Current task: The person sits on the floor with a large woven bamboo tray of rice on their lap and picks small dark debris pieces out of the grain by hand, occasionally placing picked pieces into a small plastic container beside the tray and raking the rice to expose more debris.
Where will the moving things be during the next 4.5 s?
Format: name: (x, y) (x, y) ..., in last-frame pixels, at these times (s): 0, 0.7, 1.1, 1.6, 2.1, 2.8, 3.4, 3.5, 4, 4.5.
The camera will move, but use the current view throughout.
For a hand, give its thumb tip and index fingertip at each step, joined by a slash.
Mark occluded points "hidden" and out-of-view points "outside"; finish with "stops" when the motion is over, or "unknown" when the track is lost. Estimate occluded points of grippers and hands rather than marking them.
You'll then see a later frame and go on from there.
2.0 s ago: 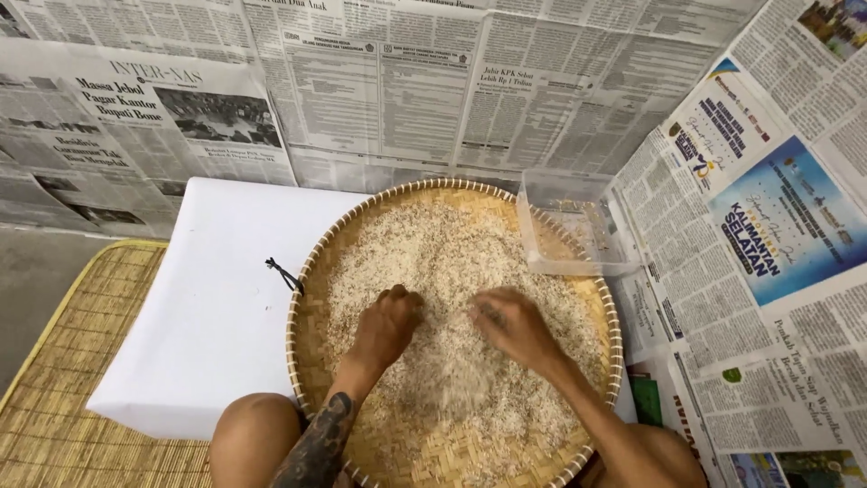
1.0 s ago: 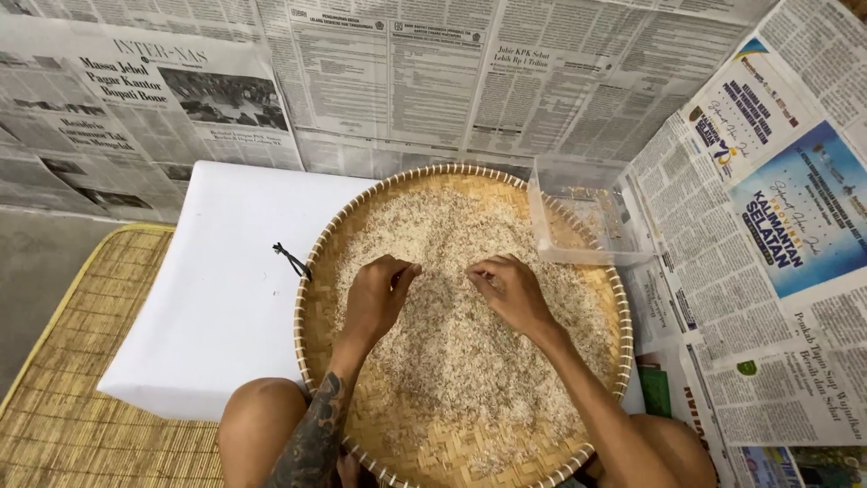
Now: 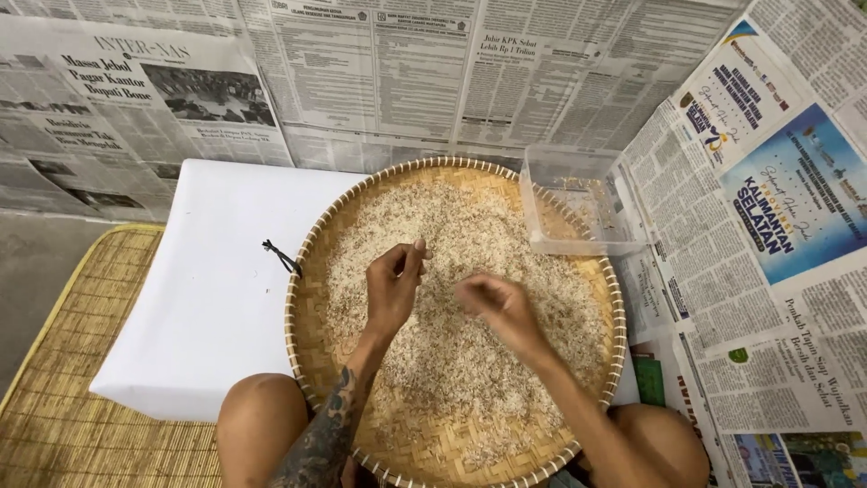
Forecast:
left hand: (419, 246)/(429, 263) (442, 258)/(451, 270) (491, 297)/(497, 292) (521, 332)/(522, 323) (488, 295)/(486, 292) (515, 345)/(522, 310) (427, 282)/(424, 253) (433, 286)/(437, 267) (416, 285)/(408, 288) (426, 286)/(417, 291)
right hand: (459, 291)/(452, 291) (483, 277)/(468, 286) (499, 278)/(492, 292) (502, 278)/(481, 294) (490, 280)/(477, 287) (564, 204)/(557, 206) (467, 317)/(461, 287) (463, 325)/(452, 303) (503, 309)/(499, 303) (489, 292)/(488, 287)

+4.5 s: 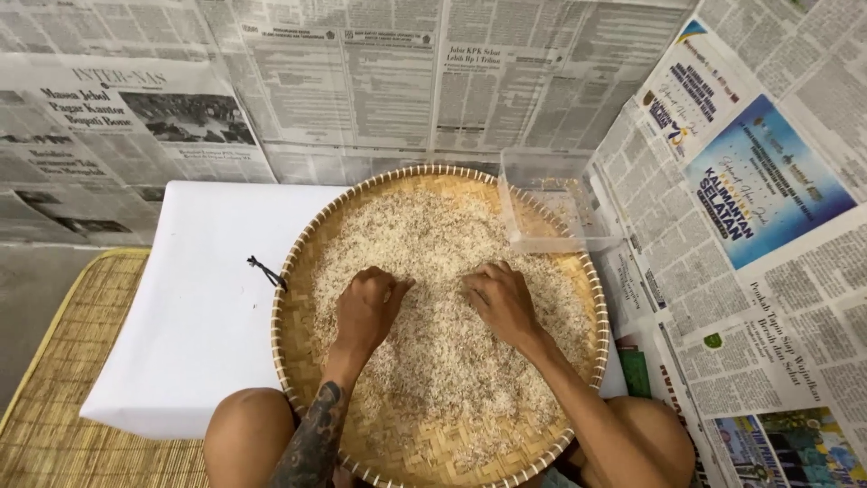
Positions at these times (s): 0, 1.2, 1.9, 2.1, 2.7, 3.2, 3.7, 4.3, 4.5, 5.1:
left hand: (407, 291)/(398, 297) (366, 274)/(361, 261) (362, 274)/(357, 264) (361, 274)/(356, 265) (357, 273)/(353, 264) (360, 274)/(356, 266) (362, 275)/(357, 265) (349, 273)/(343, 262) (345, 273)/(334, 262) (367, 308)/(365, 292)
right hand: (468, 292)/(467, 288) (360, 399)/(357, 335) (449, 286)/(433, 266) (376, 343)/(365, 343) (353, 379)/(353, 378) (354, 357)/(358, 354) (365, 354)/(368, 353) (354, 314)/(315, 306) (367, 321)/(365, 298) (464, 308)/(465, 305)

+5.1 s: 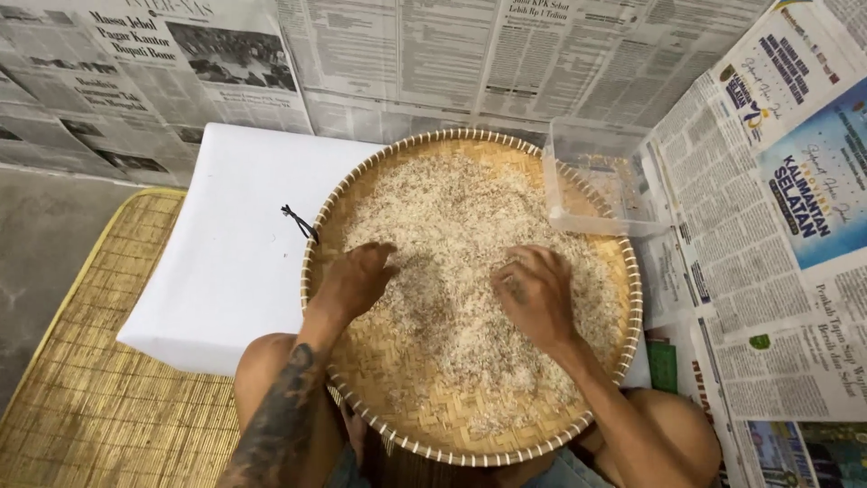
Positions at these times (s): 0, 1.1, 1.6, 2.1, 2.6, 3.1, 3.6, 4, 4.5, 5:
left hand: (393, 271)/(393, 255) (439, 283)/(439, 283) (461, 284)/(463, 285) (467, 275)/(470, 274) (480, 293)/(488, 288) (468, 271)/(456, 275) (476, 288)/(476, 260) (430, 245)/(422, 212) (374, 218)/(363, 196) (423, 232)/(383, 208)
right hand: (493, 282)/(495, 279) (501, 283)/(498, 280) (506, 271)/(503, 265) (516, 274)/(503, 270) (506, 275)/(482, 283) (518, 262)/(521, 292) (619, 143)/(632, 122) (460, 357)/(452, 310) (395, 276)/(384, 250) (495, 263)/(499, 236)

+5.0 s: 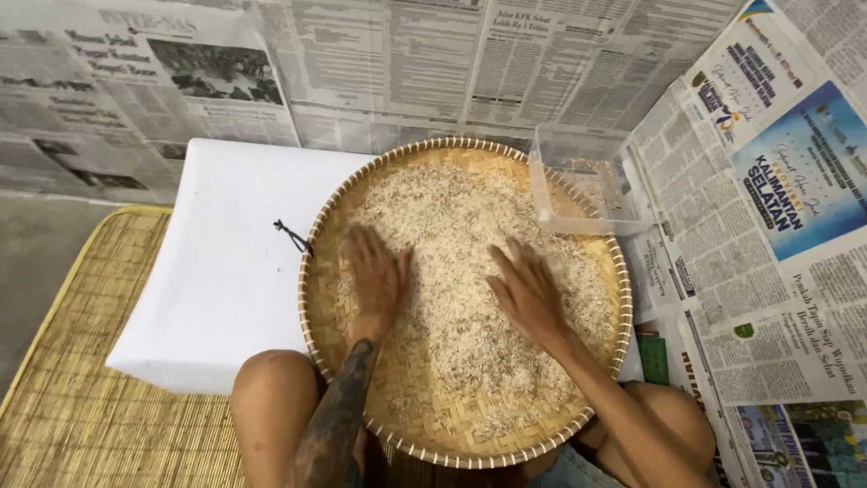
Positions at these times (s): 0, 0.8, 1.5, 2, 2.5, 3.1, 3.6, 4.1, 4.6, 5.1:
pile of rice grains: (471, 281) (464, 289) (467, 291) (466, 280) (459, 286) (470, 288) (462, 292) (466, 293) (468, 304) (463, 292)
left hand: (414, 248)/(374, 226) (545, 339)/(546, 295) (406, 315)/(405, 264) (442, 215)/(429, 188) (511, 345)/(517, 314) (415, 223)/(406, 202) (512, 243)/(512, 234) (478, 349)/(496, 314) (402, 291)/(406, 262) (385, 268)/(385, 241)
right hand: (485, 274)/(488, 248) (533, 265)/(522, 253) (457, 255)/(468, 226) (458, 324)/(447, 297) (529, 264)/(542, 239) (396, 335)/(382, 297) (541, 301)/(529, 275) (537, 288)/(538, 275) (457, 207)/(469, 183) (426, 182)/(430, 164)

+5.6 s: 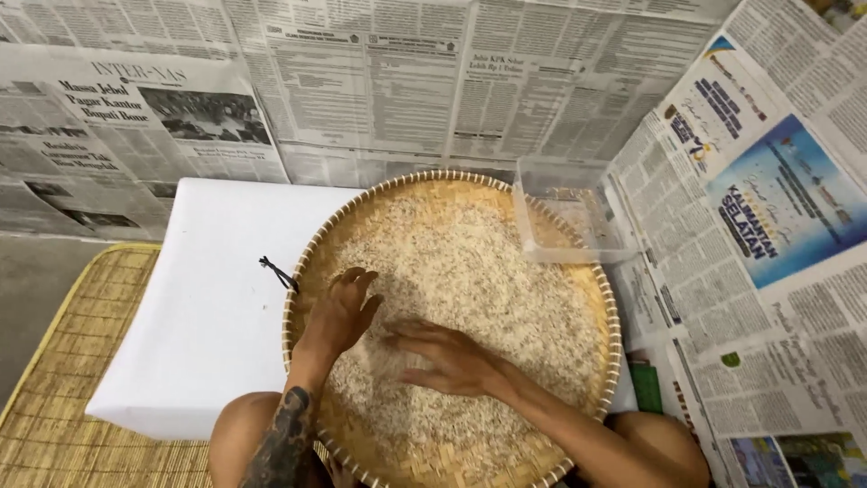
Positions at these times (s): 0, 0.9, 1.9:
left hand: (376, 299)/(376, 277) (406, 298)/(394, 271) (386, 298)/(380, 269)
right hand: (396, 370)/(380, 335) (471, 321)/(470, 290) (483, 300)/(490, 276)

